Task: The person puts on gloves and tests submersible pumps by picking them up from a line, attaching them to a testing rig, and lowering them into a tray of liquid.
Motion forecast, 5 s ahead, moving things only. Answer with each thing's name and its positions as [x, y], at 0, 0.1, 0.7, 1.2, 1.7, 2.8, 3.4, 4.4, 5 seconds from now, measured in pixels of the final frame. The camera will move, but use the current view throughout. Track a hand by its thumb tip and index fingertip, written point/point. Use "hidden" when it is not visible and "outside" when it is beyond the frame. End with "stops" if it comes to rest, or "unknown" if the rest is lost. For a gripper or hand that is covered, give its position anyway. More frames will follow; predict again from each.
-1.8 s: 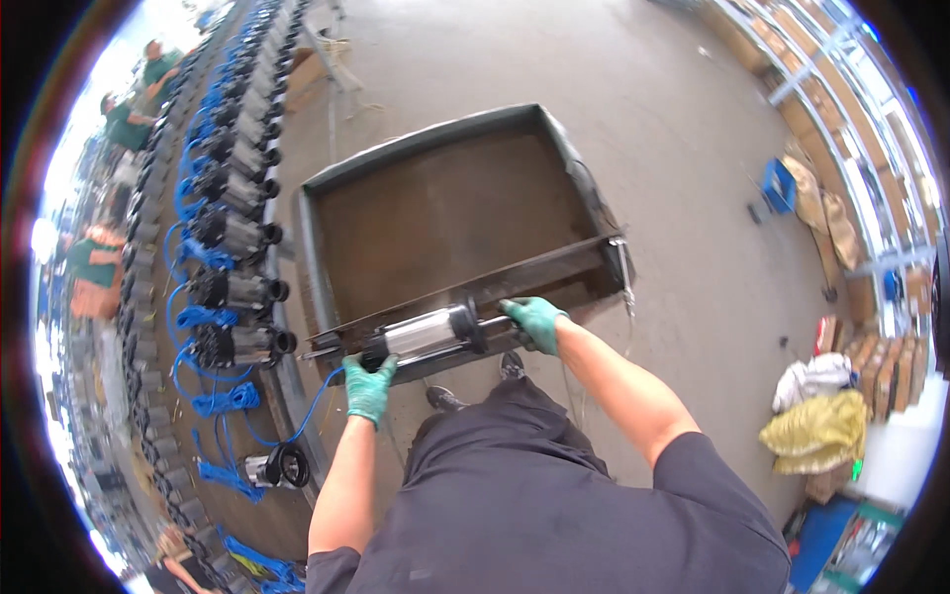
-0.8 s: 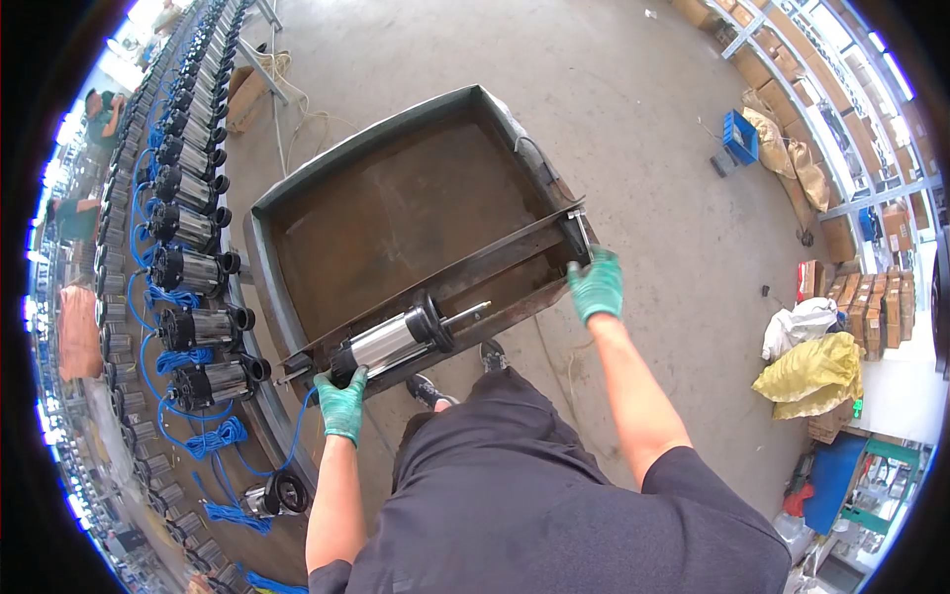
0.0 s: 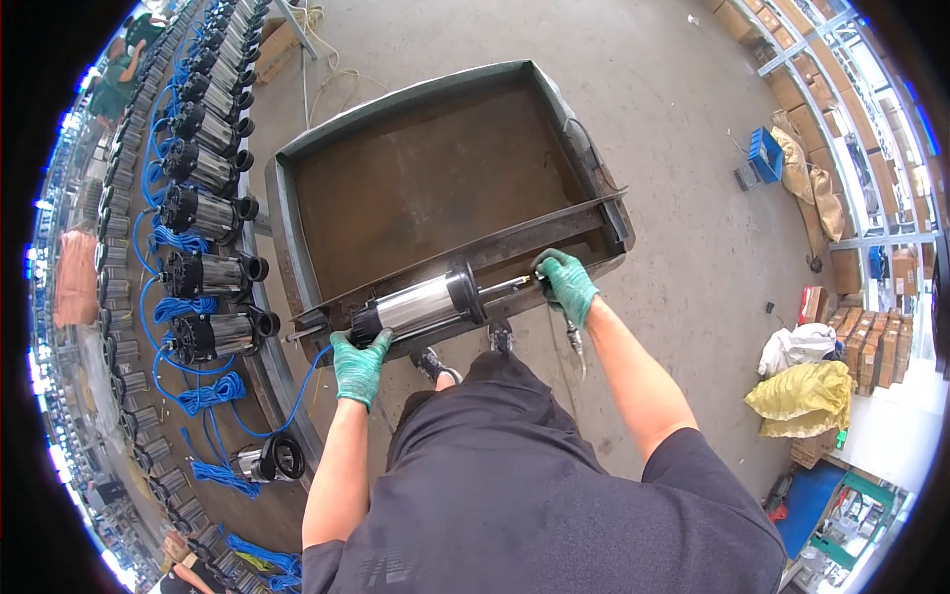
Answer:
metal T-handle air valve adapter: [304, 333] [304, 333] [304, 333] [304, 333] [304, 333] [323, 339] [348, 334] stops
metal air inflator chuck on hose: [563, 312] [556, 313] [552, 316] [588, 278] [626, 234] stops
left hand: [387, 333]/[358, 330] [388, 333]/[358, 330] [388, 333]/[359, 331] [386, 333]/[360, 331] [395, 330]/[363, 327] [304, 343]/[308, 343] [334, 332]/[342, 339] [330, 337]/[335, 318] [338, 342]/[342, 327]
right hand: [542, 264]/[535, 268] [538, 265]/[529, 271] [532, 263]/[528, 273] [573, 248]/[575, 237] [615, 200]/[624, 198] [455, 262]/[462, 260] [456, 262]/[462, 260] unknown

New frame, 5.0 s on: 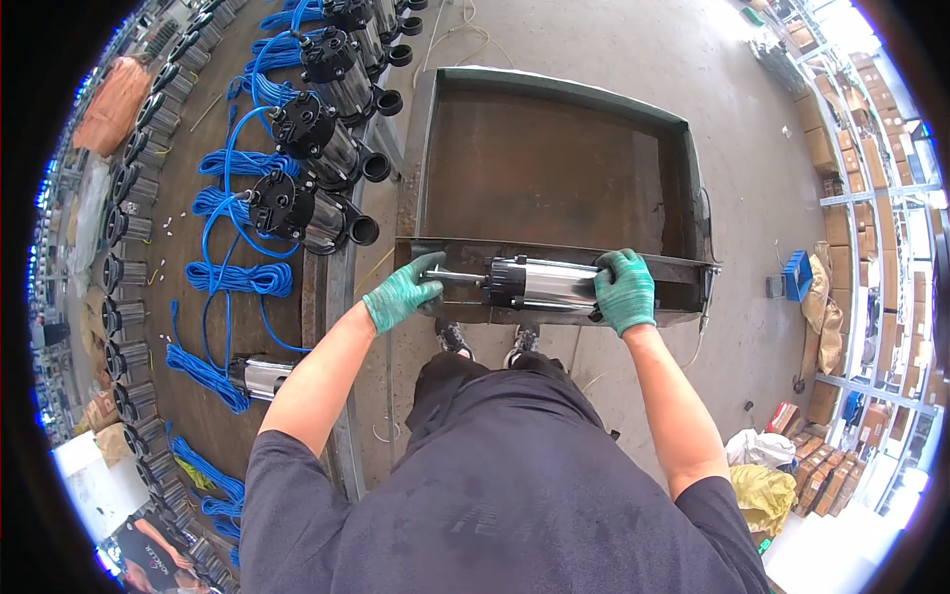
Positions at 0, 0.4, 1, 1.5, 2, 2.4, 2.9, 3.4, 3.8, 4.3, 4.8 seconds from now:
metal air inflator chuck on hose: [710, 294] [710, 294] [710, 294] [710, 294] [710, 294] [710, 294] [710, 294] [710, 294] [698, 299] [533, 304] [405, 327]
left hand: [442, 283]/[446, 269] [439, 292]/[438, 283] [441, 293]/[444, 255] [442, 291]/[426, 281] [434, 283]/[430, 271] [428, 262]/[424, 285] [430, 298]/[431, 278] [417, 298]/[413, 270] [429, 293]/[417, 265] [521, 272]/[523, 249] [389, 260]/[403, 275]
right hand: [602, 268]/[604, 264] [604, 277]/[601, 269] [604, 277]/[602, 271] [601, 278]/[601, 273] [597, 279]/[600, 276] [593, 279]/[596, 274] [593, 278]/[595, 275] [663, 278]/[670, 269] [695, 299]/[688, 300] [513, 342]/[519, 321] [599, 271]/[597, 264]

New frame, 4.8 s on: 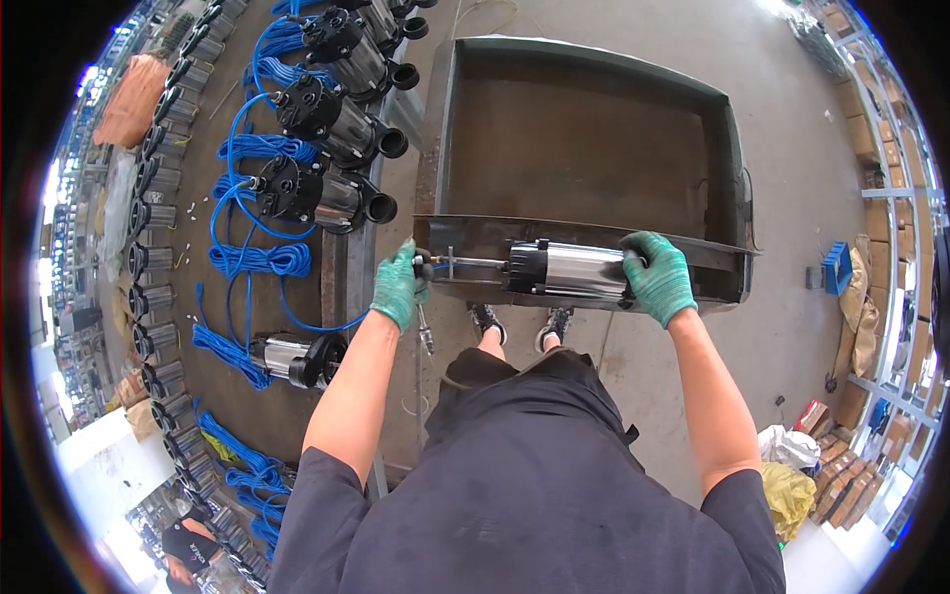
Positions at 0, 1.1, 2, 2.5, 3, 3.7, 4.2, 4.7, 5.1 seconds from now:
steel and black submersible pump with blue cable: [579, 272] [581, 272] [579, 267] [579, 267] [579, 267] [641, 208] [576, 177] [556, 168] [557, 167]
metal air inflator chuck on hose: [422, 309] [420, 308] [563, 289] [742, 298] [748, 277] stops
left hand: [406, 239]/[422, 255] [429, 241]/[436, 257] [501, 198]/[522, 215] [512, 250]/[516, 241] [401, 292]/[383, 275] [407, 267]/[403, 259] [464, 197]/[460, 197] [457, 193]/[457, 190] [455, 194]/[451, 196]
right hand: [629, 254]/[626, 246] [636, 257]/[628, 249] [612, 313]/[624, 283] [731, 323]/[736, 324] [710, 288]/[717, 270] [717, 213]/[710, 209] [623, 174]/[625, 166] [600, 177]/[604, 162] [635, 185]/[644, 190]

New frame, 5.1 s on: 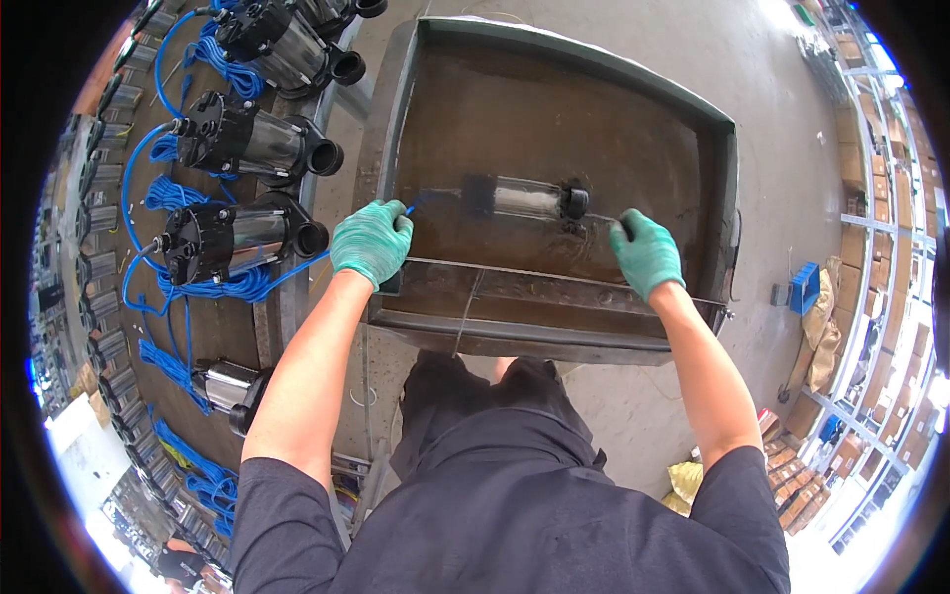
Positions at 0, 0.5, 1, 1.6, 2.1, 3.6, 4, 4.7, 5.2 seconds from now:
right hand: [614, 224]/[623, 228] [660, 242]/[663, 254] [656, 242]/[660, 254] [654, 242]/[659, 256] [654, 242]/[659, 256] [657, 241]/[661, 253] [628, 224]/[635, 222] [571, 195]/[589, 179] [573, 206]/[596, 181]

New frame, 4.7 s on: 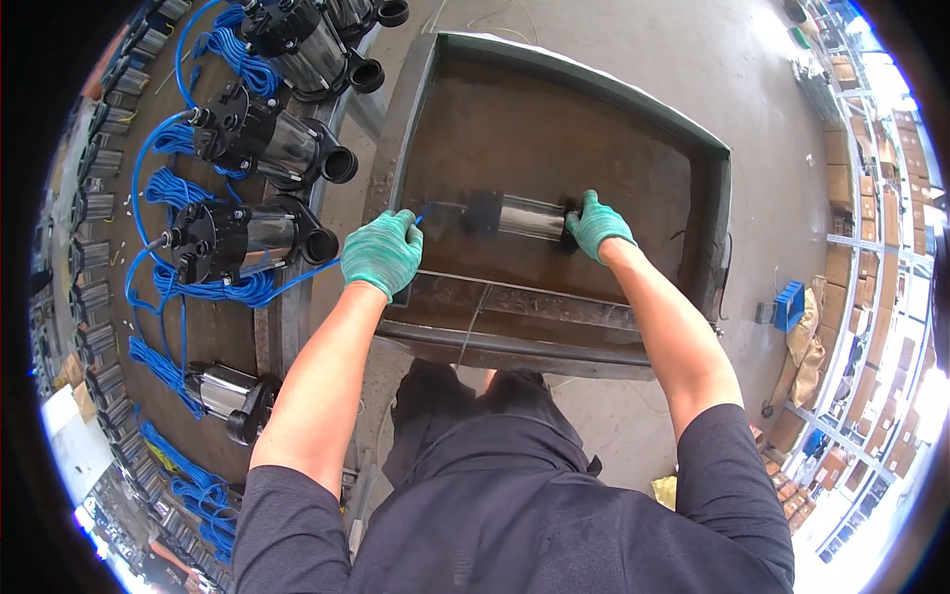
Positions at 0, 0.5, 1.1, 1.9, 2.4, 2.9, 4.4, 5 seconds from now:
steel and black submersible pump with blue cable: [527, 218] [532, 223] [590, 307] [529, 346] stops
metal T-handle air valve adapter: [444, 205] [444, 205] [444, 205] [444, 205] [401, 296] [415, 310] [412, 316] [408, 317]
left hand: [408, 227]/[405, 225] [411, 222]/[406, 219] [293, 256]/[290, 239] [354, 413]/[349, 389] [385, 303]/[385, 301] [389, 337]/[395, 309] [384, 311]/[389, 313] [381, 296]/[384, 321]
right hand: [572, 215]/[589, 201] [574, 226]/[596, 203] [667, 307]/[673, 288] [590, 355]/[601, 331] [580, 345]/[589, 327] stops

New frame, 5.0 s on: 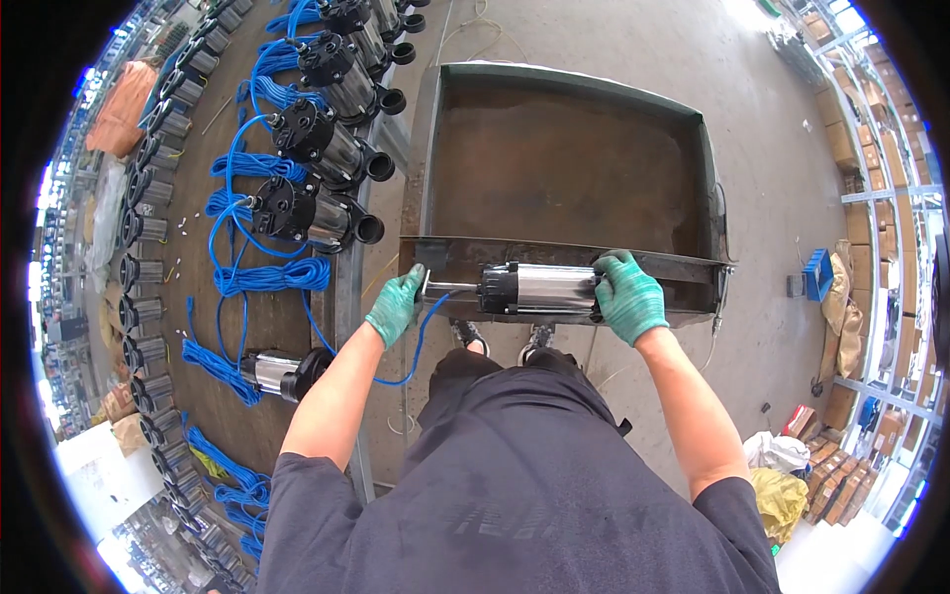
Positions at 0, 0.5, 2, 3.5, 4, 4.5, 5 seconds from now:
steel and black submersible pump with blue cable: [551, 290] [552, 290] [542, 289] [544, 288] [646, 296] [661, 296] [641, 288]
metal T-handle air valve adapter: hidden hidden [612, 299] [615, 297] [713, 287] [717, 279] [717, 279]
metal T-handle air valve adapter: [447, 285] [448, 286] [441, 264] stops
left hand: [422, 267]/[426, 291] [419, 265]/[420, 289] [499, 315]/[471, 276] [445, 293]/[447, 308] [563, 321]/[561, 313] [607, 305]/[596, 298] [606, 300]/[589, 294]
right hand: [602, 283]/[600, 270] [601, 282]/[600, 269] [623, 292]/[616, 288] [630, 303]/[626, 295] [709, 305]/[714, 303] [693, 296]/[700, 296] [654, 286]/[659, 282]

